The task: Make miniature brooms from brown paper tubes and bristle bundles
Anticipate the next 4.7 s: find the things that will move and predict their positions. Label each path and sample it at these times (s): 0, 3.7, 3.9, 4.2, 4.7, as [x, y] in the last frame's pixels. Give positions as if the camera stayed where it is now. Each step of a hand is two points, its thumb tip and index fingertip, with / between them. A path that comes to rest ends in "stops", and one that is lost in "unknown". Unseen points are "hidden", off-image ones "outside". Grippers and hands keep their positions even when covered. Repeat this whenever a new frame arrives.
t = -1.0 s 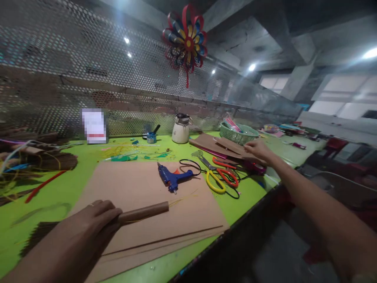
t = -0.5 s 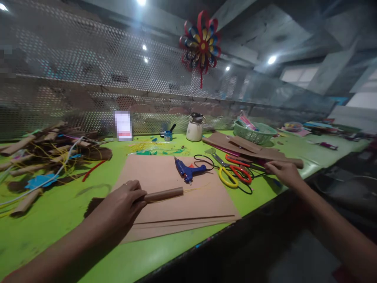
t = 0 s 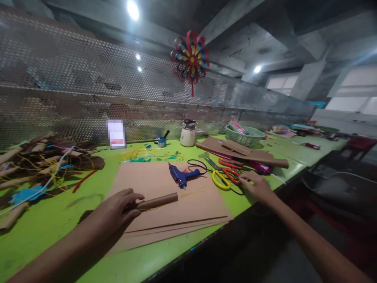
small brown paper sheet: [236, 147] [216, 137] [169, 183] [138, 241] outside
right hand: [241, 179]/[239, 181] [237, 164]/[229, 154] [218, 205]/[206, 190] [194, 258]/[170, 259] [193, 265]/[183, 248]

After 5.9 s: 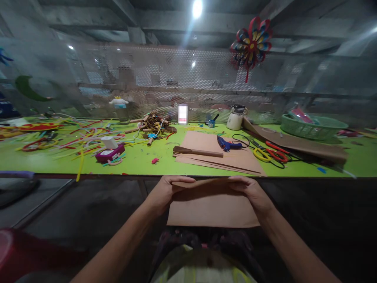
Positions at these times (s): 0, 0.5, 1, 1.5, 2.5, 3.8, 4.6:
small brown paper sheet: [213, 203] [219, 212] [219, 218] [214, 216] [212, 213] [208, 213] [205, 211]
left hand: [191, 188]/[194, 182] [186, 193]/[193, 190] [209, 200]/[209, 199] [216, 201]/[199, 203] [217, 191]/[202, 196] [209, 193]/[193, 198] [208, 190]/[193, 197]
right hand: [229, 185]/[227, 180] [243, 188]/[237, 187] [241, 192]/[233, 192] [244, 180]/[236, 175] [219, 187]/[222, 190] [220, 185]/[221, 188] [225, 173]/[223, 170]

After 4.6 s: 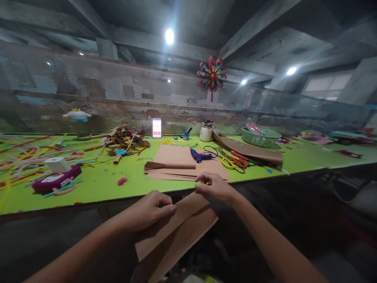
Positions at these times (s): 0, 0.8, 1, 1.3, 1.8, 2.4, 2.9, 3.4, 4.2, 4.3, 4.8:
small brown paper sheet: [177, 232] [185, 226] [185, 220] [182, 221] [181, 216] [181, 215] [185, 216] [189, 216] [190, 218] [189, 218] [192, 230]
left hand: [178, 207]/[164, 218] [168, 215]/[155, 226] [161, 216]/[150, 230] [157, 215]/[146, 225] [153, 208]/[148, 215] [156, 199]/[142, 217] [156, 199]/[149, 216] unknown
right hand: [196, 187]/[195, 184] [200, 186]/[205, 190] [200, 185]/[205, 188] [199, 186]/[202, 190] [201, 186]/[203, 193] [202, 186]/[202, 192] [203, 199]/[200, 178] [205, 198]/[203, 190] [209, 199]/[208, 192] [209, 199]/[209, 192] [218, 204]/[214, 199]

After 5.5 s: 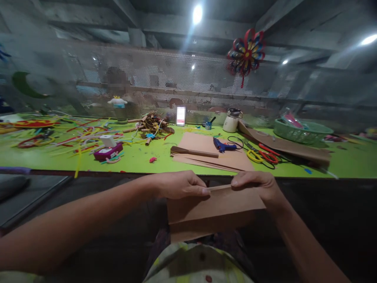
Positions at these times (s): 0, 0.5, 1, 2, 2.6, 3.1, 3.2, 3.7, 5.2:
small brown paper sheet: [215, 211] [211, 215] [214, 207] [218, 204] [202, 204] [184, 164] [190, 159] [224, 148] [223, 152]
left hand: [215, 195]/[201, 206] [212, 197]/[193, 203] [213, 196]/[200, 204] [202, 192]/[184, 199] [179, 180]/[171, 189] [205, 135]/[206, 140] [215, 142]/[216, 148] [242, 158]/[245, 155] [235, 160]/[229, 164]
right hand: [241, 192]/[236, 187] [249, 187]/[233, 180] [217, 193]/[217, 199] [245, 179]/[261, 182] [230, 191]/[238, 204] [209, 187]/[212, 199] [223, 159]/[220, 161] [241, 154]/[243, 159] [269, 148]/[270, 146]

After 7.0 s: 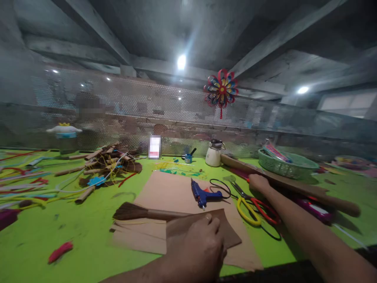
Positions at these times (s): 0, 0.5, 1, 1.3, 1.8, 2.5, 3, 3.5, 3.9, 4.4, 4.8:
small brown paper sheet: [197, 226] [197, 225] [204, 230] [203, 227] [207, 234] [207, 234] [212, 234] stops
red utility knife: [248, 180] [258, 175] [316, 279] outside [291, 262] [292, 255] [292, 264] [294, 271] [282, 264] [278, 265] [283, 274]
left hand: [227, 252]/[218, 249] [225, 251]/[217, 247] [229, 242]/[223, 247] [226, 241]/[220, 235] [227, 250]/[231, 241] [229, 247]/[223, 242] [229, 245]/[233, 243] [228, 242]/[233, 242] [226, 244]/[234, 243] stops
right hand: [249, 184]/[250, 180] [259, 176]/[258, 177] outside outside outside/[288, 249] [318, 276]/[290, 248] [307, 278]/[284, 252] [313, 282]/[288, 257] [300, 272]/[277, 251] [294, 272]/[272, 250] [300, 282]/[276, 259]

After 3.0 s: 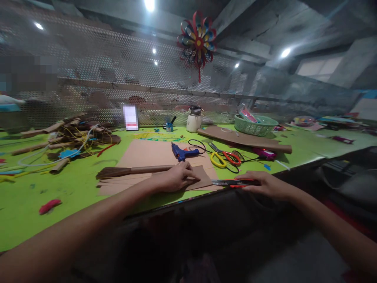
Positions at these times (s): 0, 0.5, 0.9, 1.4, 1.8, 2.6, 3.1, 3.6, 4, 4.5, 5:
red utility knife: [237, 183] [237, 186] [230, 184] [227, 185] [229, 188] [215, 189] [215, 192] [204, 195] [192, 197] [180, 200] [213, 169]
left hand: [197, 181]/[201, 181] [196, 179]/[201, 180] [195, 181]/[201, 181] [193, 182]/[201, 182] [195, 182]/[201, 181] [181, 183]/[185, 187] [180, 184]/[185, 185] [180, 184]/[185, 185] [180, 185]/[185, 185] [180, 185]/[184, 185] [177, 181]/[181, 180]
right hand: [244, 188]/[235, 179] [247, 189]/[236, 181] [240, 186]/[230, 180] [236, 186]/[227, 180] [238, 190]/[228, 184] [224, 191]/[215, 182] [224, 196]/[214, 186] [212, 200]/[204, 192] [198, 203]/[193, 194] [186, 206]/[180, 196] [213, 172]/[208, 163]

